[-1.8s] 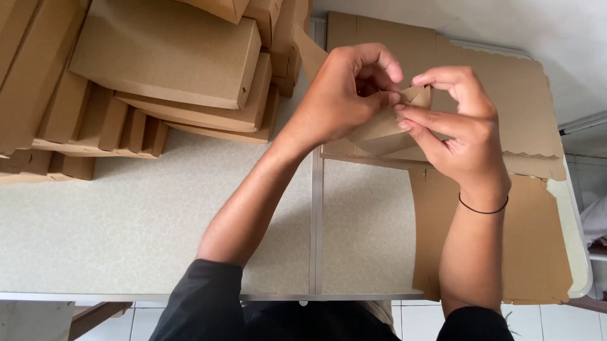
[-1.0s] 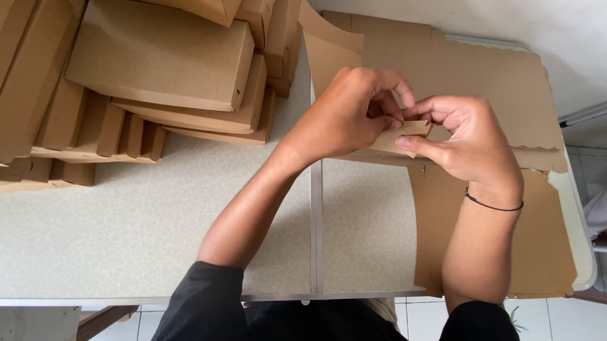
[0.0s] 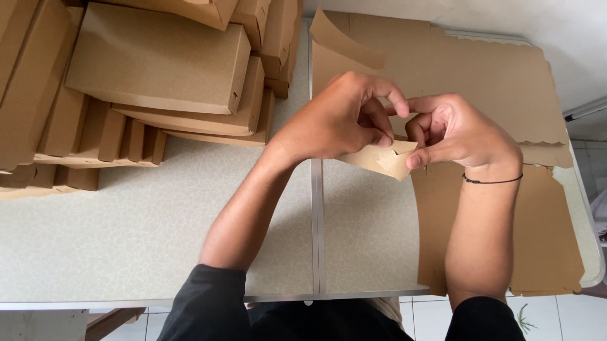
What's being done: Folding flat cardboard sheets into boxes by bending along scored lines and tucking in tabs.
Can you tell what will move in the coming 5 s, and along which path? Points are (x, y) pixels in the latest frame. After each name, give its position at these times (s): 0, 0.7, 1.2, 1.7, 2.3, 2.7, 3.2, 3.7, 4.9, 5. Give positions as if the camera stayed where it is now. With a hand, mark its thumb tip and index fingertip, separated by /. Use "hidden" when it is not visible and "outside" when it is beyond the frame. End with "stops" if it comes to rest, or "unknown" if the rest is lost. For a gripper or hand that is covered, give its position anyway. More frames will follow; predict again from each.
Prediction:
brown cardboard box with hinged lid: (368, 121) (371, 114) (359, 111) (359, 113) (359, 113) (354, 109) (375, 93) (373, 97) (394, 70) (393, 65)
left hand: (372, 136)/(403, 123) (388, 108)/(396, 94) (384, 100)/(386, 85) (383, 106)/(386, 90) (381, 117)/(395, 102) (383, 126)/(398, 115) (390, 60)/(383, 59) (380, 111)/(405, 34) (395, 96)/(400, 70) (401, 82)/(388, 62)
right hand: (408, 164)/(398, 133) (390, 130)/(401, 113) (398, 123)/(395, 121) (386, 122)/(387, 118) (390, 137)/(393, 103) (386, 136)/(406, 117) (367, 118)/(390, 73) (393, 110)/(408, 101) (391, 93)/(398, 78) (398, 87)/(403, 75)

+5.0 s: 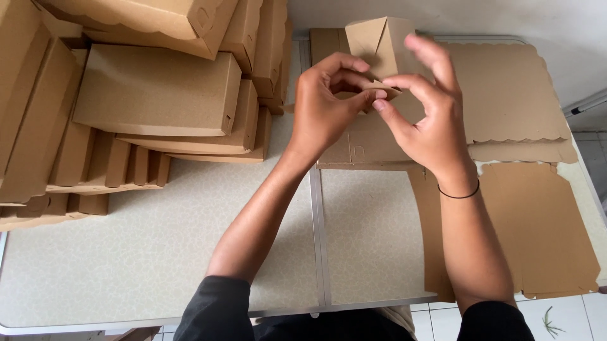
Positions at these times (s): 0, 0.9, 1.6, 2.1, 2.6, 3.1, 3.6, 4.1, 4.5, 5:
brown cardboard box with hinged lid: (372, 76) (371, 84) (367, 87) (362, 87) (359, 87) (348, 83) (367, 60) (375, 108) (381, 112) (385, 91)
left hand: (381, 91)/(366, 74) (374, 90)/(382, 82) (371, 93)/(376, 76) (373, 91)/(369, 91) (376, 92)/(384, 85) (369, 82)/(374, 75) (373, 90)/(334, 22) (381, 82)/(356, 98) (369, 77)/(380, 80) (372, 114)/(387, 116)
right hand: (379, 96)/(382, 84) (396, 84)/(406, 89) (386, 88)/(400, 94) (396, 82)/(391, 79) (386, 86)/(396, 86) (382, 93)/(376, 70) (407, 82)/(419, 78) (413, 82)/(423, 66) (414, 93)/(411, 102) (402, 105)/(400, 116)

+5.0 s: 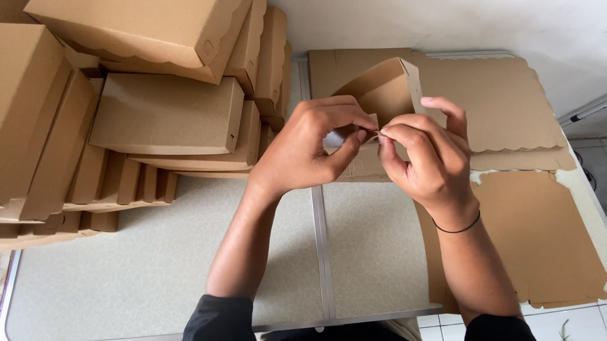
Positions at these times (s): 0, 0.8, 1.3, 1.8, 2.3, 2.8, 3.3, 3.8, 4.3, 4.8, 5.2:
brown cardboard box with hinged lid: (375, 112) (382, 116) (391, 109) (390, 110) (380, 109) (382, 112) (380, 116) (385, 139) (405, 135) (403, 141) (404, 145)
left hand: (363, 133)/(377, 134) (334, 138)/(373, 122) (354, 131)/(383, 125) (347, 123)/(363, 106) (355, 126)/(362, 109) (352, 126)/(361, 112) (362, 128)/(372, 125) (380, 156)/(392, 135) (382, 163)/(394, 165) (371, 159)/(387, 157) (370, 156)/(387, 157)
right hand: (391, 123)/(389, 133) (384, 130)/(384, 148) (390, 133)/(390, 149) (385, 124)/(373, 144) (387, 126)/(377, 145) (381, 126)/(371, 147) (381, 135)/(374, 147) (385, 157)/(381, 152) (383, 154)/(385, 140) (376, 147)/(389, 141) (376, 148)/(376, 136)

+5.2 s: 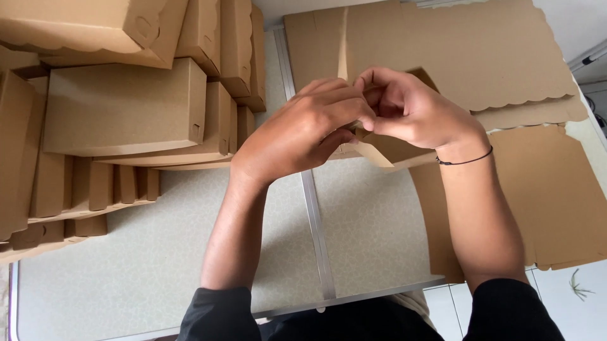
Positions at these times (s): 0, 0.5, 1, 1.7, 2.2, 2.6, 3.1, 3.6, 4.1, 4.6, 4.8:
brown cardboard box with hinged lid: (389, 116) (392, 111) (386, 101) (386, 78) (386, 62) (386, 68) (385, 69) (375, 70) (369, 101) (328, 100) (322, 101)
left hand: (351, 132)/(368, 132) (355, 128)/(363, 131) (343, 123)/(359, 129) (340, 116)/(351, 122) (340, 97)/(343, 103) (339, 125)/(344, 124) (339, 126)/(343, 126) (308, 85)/(313, 84) (295, 65)/(309, 70) (398, 112)/(374, 82) (396, 104)/(360, 74)
right hand: (359, 121)/(358, 108) (353, 121)/(343, 98) (356, 123)/(355, 108) (356, 115)/(355, 98) (361, 101)/(356, 90) (367, 117)/(365, 117) (358, 115)/(356, 116) (417, 53)/(426, 24) (413, 57)/(423, 42) (383, 62)/(374, 39) (390, 62)/(360, 43)

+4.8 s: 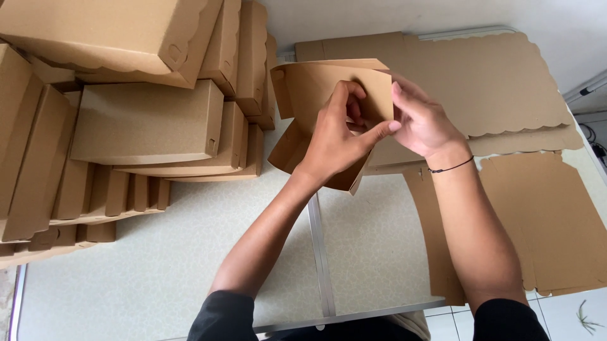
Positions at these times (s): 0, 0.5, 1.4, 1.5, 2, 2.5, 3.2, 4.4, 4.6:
brown cardboard box with hinged lid: (327, 121) (338, 132) (320, 118) (319, 120) (323, 122) (320, 125) (328, 118) (324, 127) (321, 127)
left hand: (396, 126)/(363, 98) (369, 119)/(360, 109) (354, 104)/(355, 102) (353, 103)/(352, 100) (355, 97)/(338, 86) (349, 82)/(347, 116) (344, 89)/(326, 114) (310, 80)/(322, 97) (309, 83)/(321, 104)
right hand: (390, 89)/(364, 71) (364, 89)/(374, 107) (362, 116)/(387, 132) (362, 113)/(385, 131) (365, 114)/(391, 130) (355, 122)/(344, 100) (367, 88)/(369, 91) (355, 107)/(360, 112) (356, 109)/(359, 114)

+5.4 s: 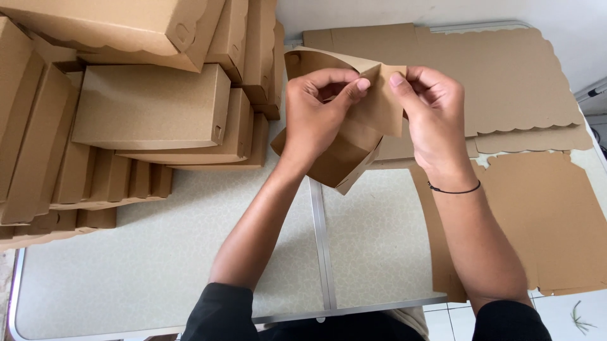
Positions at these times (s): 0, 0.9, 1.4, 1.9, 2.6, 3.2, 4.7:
brown cardboard box with hinged lid: (346, 116) (349, 107) (344, 112) (344, 109) (334, 98) (313, 105) (360, 95)
left hand: (366, 80)/(361, 78) (377, 87)/(378, 88) (377, 88)/(377, 93) (379, 87)/(376, 88) (365, 83)/(361, 89) (362, 84)/(364, 88) (375, 83)/(384, 84)
right hand: (390, 74)/(387, 76) (390, 79)/(384, 84) (392, 78)/(387, 79) (385, 78)/(384, 72) (377, 88)/(370, 82) (374, 94)/(377, 84) (384, 79)/(396, 79)

